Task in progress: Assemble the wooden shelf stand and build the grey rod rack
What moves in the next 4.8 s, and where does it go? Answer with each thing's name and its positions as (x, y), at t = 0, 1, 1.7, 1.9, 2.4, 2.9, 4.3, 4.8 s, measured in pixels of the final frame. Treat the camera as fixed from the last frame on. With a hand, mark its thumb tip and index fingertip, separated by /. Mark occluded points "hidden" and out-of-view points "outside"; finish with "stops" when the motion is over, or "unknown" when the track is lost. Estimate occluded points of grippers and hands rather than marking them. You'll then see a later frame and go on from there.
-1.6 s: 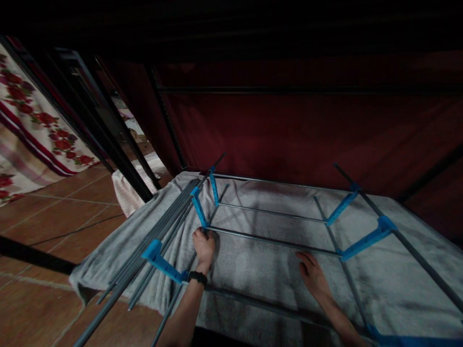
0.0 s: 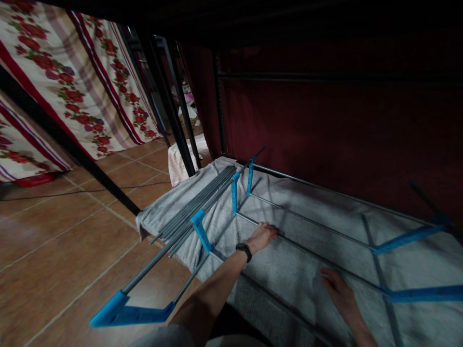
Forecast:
left hand: (277, 237)/(278, 238) (280, 236)/(283, 232) (286, 219)/(290, 218) (277, 232)/(281, 231) (277, 237)/(279, 236) (283, 227)/(285, 229) unknown
right hand: (323, 280)/(322, 275) (324, 278)/(320, 273) (323, 278)/(319, 273) (323, 278)/(319, 273) (322, 277)/(317, 272) (310, 269)/(304, 267) stops

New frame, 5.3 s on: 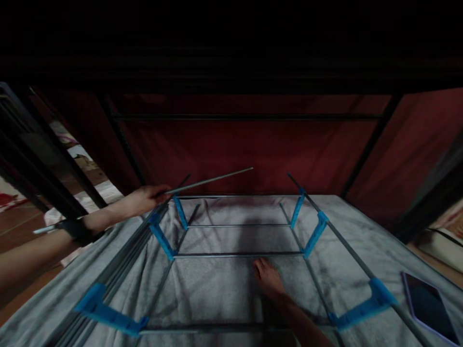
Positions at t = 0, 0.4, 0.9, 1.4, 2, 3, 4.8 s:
grey metal rod: (161, 195) (212, 215) (233, 241) (233, 249) (233, 242) (238, 273) hidden
left hand: (178, 192)/(176, 193) (224, 219)/(224, 221) (241, 242)/(240, 247) (242, 249)/(243, 246) (244, 243)/(247, 238) (247, 278)/(252, 270) (213, 210)/(210, 207)
right hand: (258, 269)/(254, 270) (257, 269)/(253, 269) (258, 270)/(254, 269) (257, 271)/(253, 270) (252, 279)/(245, 277) (245, 270)/(236, 272) (250, 215)/(258, 209)

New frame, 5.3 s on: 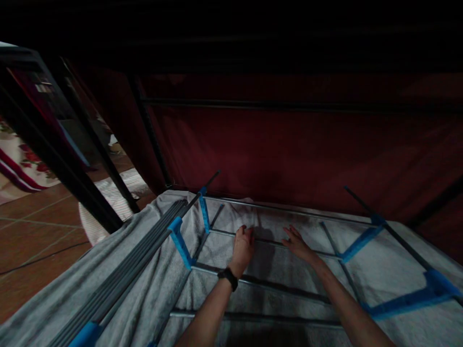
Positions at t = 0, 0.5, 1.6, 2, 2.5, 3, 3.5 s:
grey metal rod: (266, 319) (266, 319) (280, 309) (285, 302) (282, 289) stops
left hand: (251, 237)/(254, 230) (260, 286)/(266, 286) (262, 312)/(275, 306) (270, 300)/(279, 298) (273, 291)/(277, 287) (273, 294)/(280, 293) (272, 294)/(279, 292)
right hand: (283, 240)/(283, 229) (291, 344)/(279, 324) (296, 319)/(288, 307) (298, 313)/(291, 301) (290, 299)/(285, 287) (299, 307)/(288, 297) (298, 306)/(288, 298)

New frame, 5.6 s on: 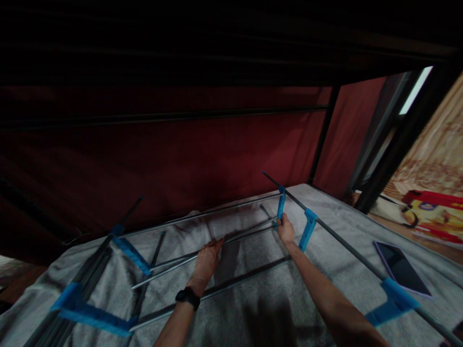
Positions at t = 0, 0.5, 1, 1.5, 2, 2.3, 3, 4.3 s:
right hand: (280, 221)/(278, 216) (280, 222)/(278, 217) (280, 222)/(278, 217) (280, 222)/(278, 216) (280, 222)/(279, 216) (280, 222)/(278, 217) (278, 222)/(278, 218) (240, 238)/(231, 233)

